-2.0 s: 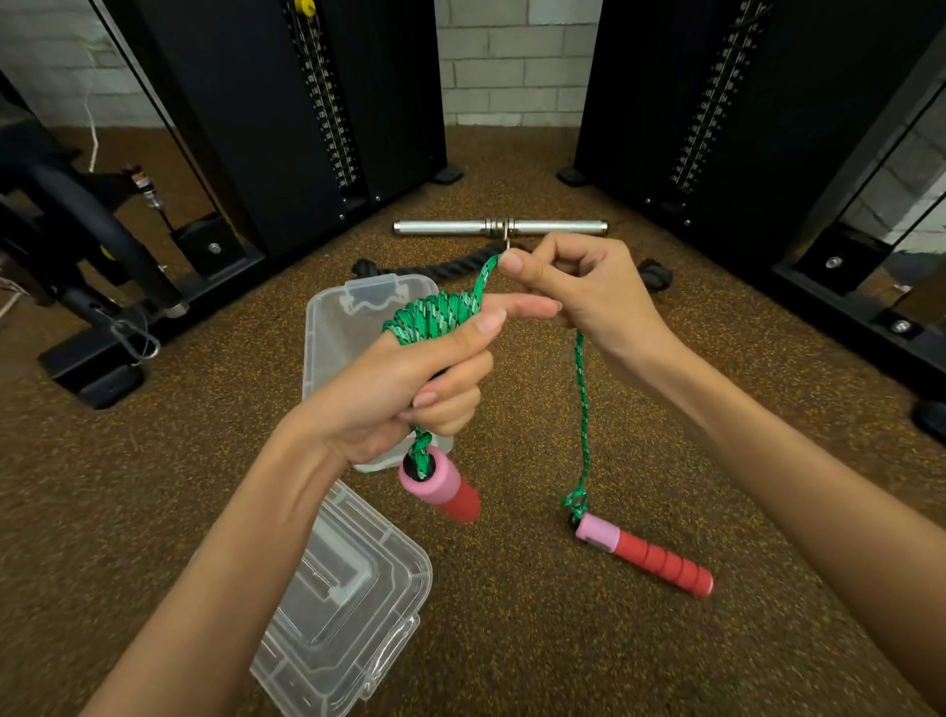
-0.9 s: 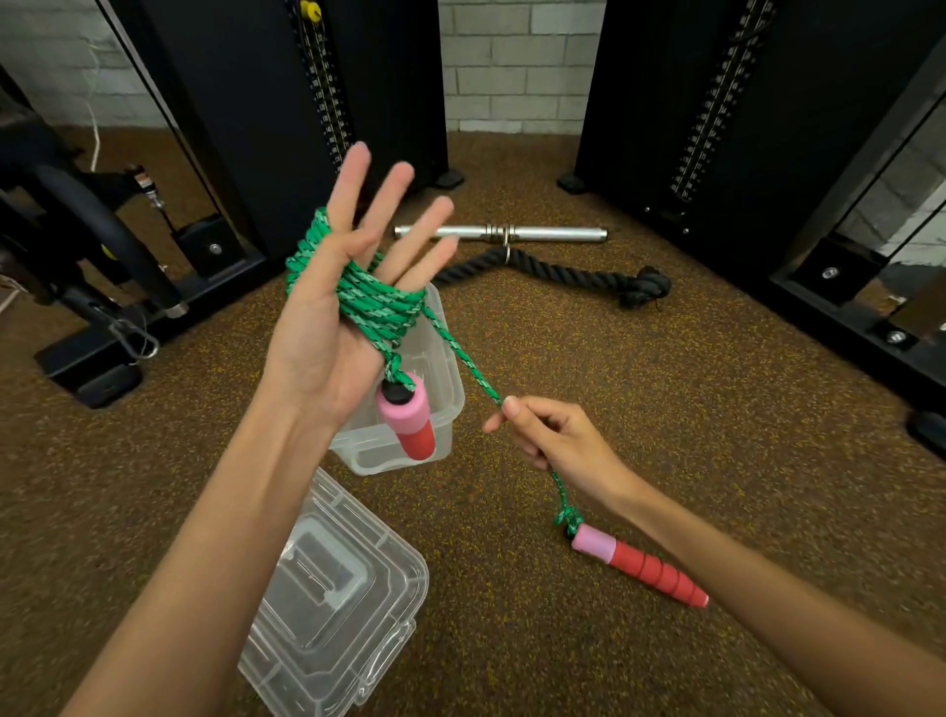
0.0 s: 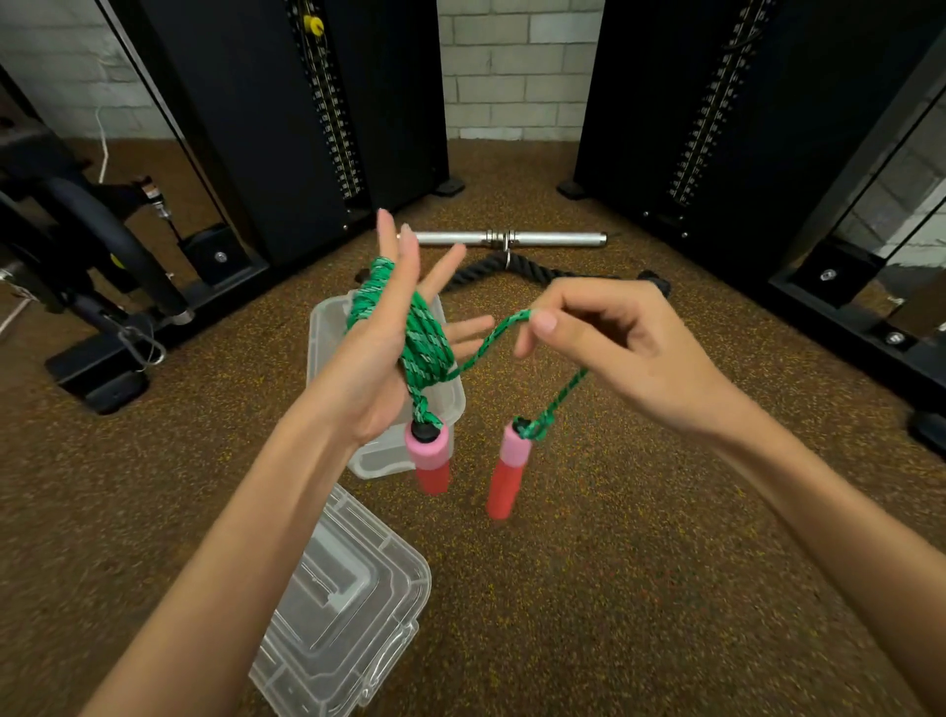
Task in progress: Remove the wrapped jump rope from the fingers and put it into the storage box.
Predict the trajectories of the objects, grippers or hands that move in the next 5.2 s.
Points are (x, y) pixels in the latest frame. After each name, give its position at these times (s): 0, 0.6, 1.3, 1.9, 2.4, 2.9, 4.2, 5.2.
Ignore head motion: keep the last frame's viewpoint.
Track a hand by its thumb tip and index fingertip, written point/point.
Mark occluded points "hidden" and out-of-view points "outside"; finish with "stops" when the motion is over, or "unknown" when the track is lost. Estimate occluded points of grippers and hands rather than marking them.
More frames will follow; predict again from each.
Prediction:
green jump rope with pink and red handles: (418, 340) (464, 335) (410, 306) (402, 276) (352, 282) (378, 321) (493, 372) (504, 364)
left hand: (421, 228)/(401, 199) (538, 312)/(591, 351) (456, 245)/(519, 292) (393, 203)/(469, 232) (314, 184)/(346, 133) (380, 224)/(328, 167) (500, 296)/(433, 356) (524, 364)/(481, 392)
right hand: (524, 319)/(515, 354) (505, 275)/(519, 280) (513, 304)/(531, 345) (515, 370)/(536, 410) (493, 404)/(473, 438) (488, 374)/(458, 373) (506, 320)/(467, 306) (493, 384)/(473, 372)

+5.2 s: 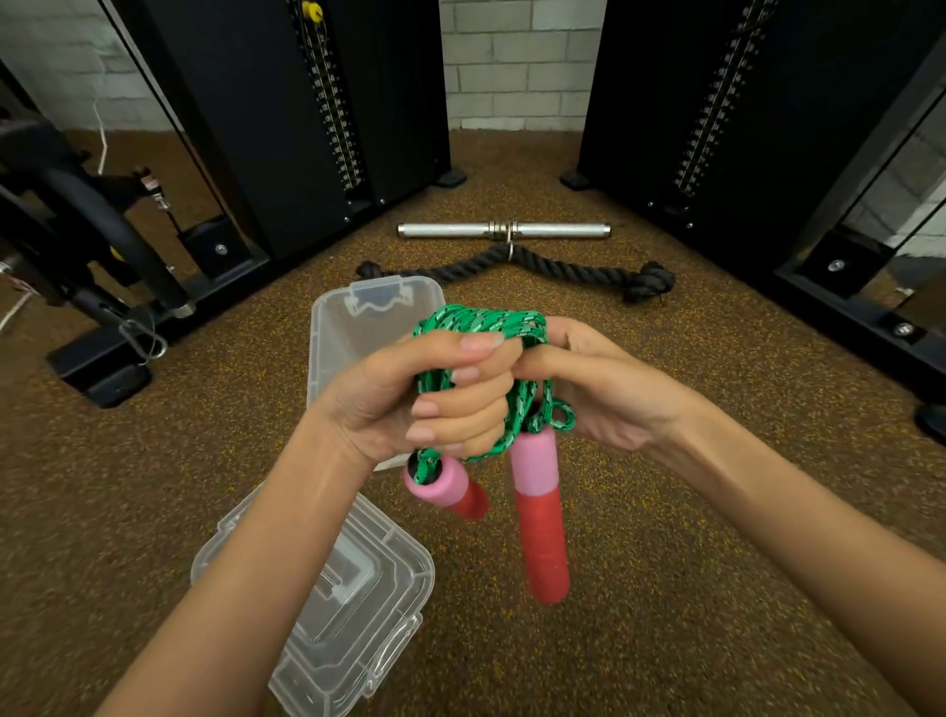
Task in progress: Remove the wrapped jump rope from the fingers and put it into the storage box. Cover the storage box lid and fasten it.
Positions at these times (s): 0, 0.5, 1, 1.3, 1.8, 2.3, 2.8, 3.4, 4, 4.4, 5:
green jump rope with pink and red handles: (510, 355) (476, 346) (429, 286) (345, 165) (366, 290) (387, 351) (390, 368) stops
clear plastic box lid: (337, 588) (337, 588) (337, 588) (337, 588) (337, 588) (337, 588) (337, 588) (337, 588) (342, 578) (340, 580) (131, 348)
left hand: (531, 355)/(486, 383) (484, 327)/(454, 357) (415, 246)/(414, 217) (330, 117)/(327, 101) (358, 261)/(359, 252) (376, 329)/(367, 323) (369, 345)/(359, 305) (234, 357)/(230, 331) (231, 585)/(167, 618) (235, 627)/(216, 607) (48, 291)/(32, 272)
right hand: (498, 376)/(477, 363) (481, 318)/(453, 301) (448, 238)/(422, 209) (369, 117)/(351, 94) (378, 265)/(362, 246) (394, 332)/(386, 328) (387, 354)/(401, 320) (311, 318)/(299, 300) (293, 536)/(302, 478) (298, 551)/(307, 483) (87, 263)/(124, 261)

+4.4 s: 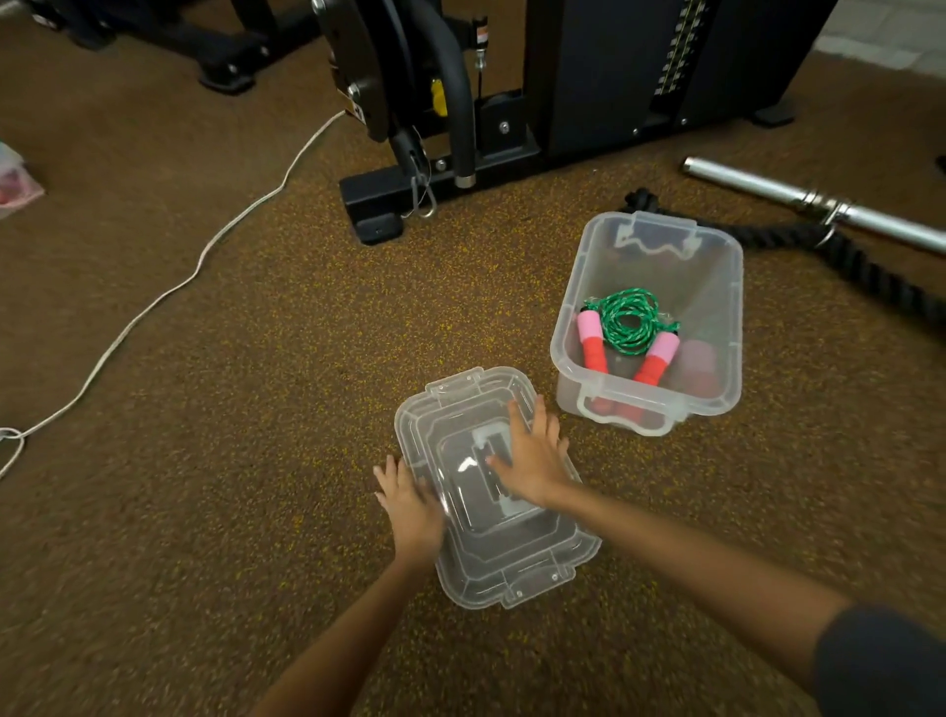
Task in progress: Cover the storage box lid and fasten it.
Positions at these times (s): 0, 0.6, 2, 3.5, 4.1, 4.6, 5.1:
clear plastic box lid: (494, 485) (459, 210) (632, 319) (641, 327) (642, 336) stops
left hand: (418, 480)/(406, 454) (451, 131)/(435, 106) (600, 235)/(578, 228) (654, 252)/(651, 216) (660, 257)/(658, 224) stops
right hand: (487, 450)/(513, 393) (486, 111)/(491, 118) (743, 256)/(755, 242) (717, 173)/(730, 165) (653, 201)/(665, 231) (661, 197)/(687, 222) (657, 224)/(676, 210)

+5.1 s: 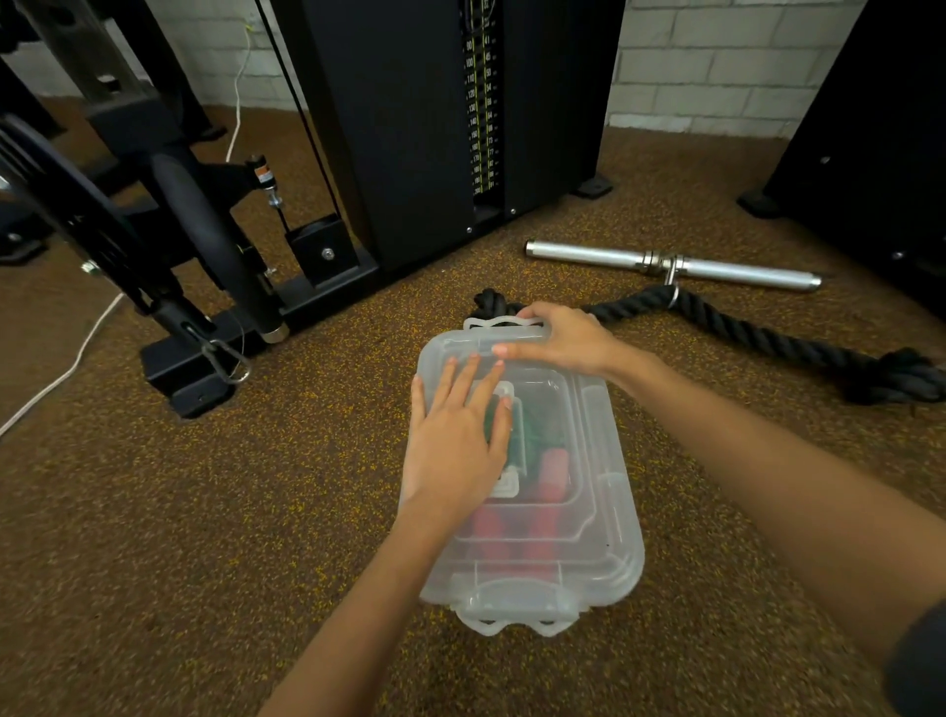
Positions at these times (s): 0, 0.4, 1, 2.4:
clear plastic box lid: (526, 463) (526, 463) (520, 458) (517, 481)
left hand: (505, 396)/(496, 352) (506, 397)/(495, 355) (489, 393)/(492, 374) (483, 628)/(473, 547)
right hand: (494, 348)/(515, 319) (496, 341)/(518, 314) (531, 378)/(527, 353) (557, 639)/(552, 547)

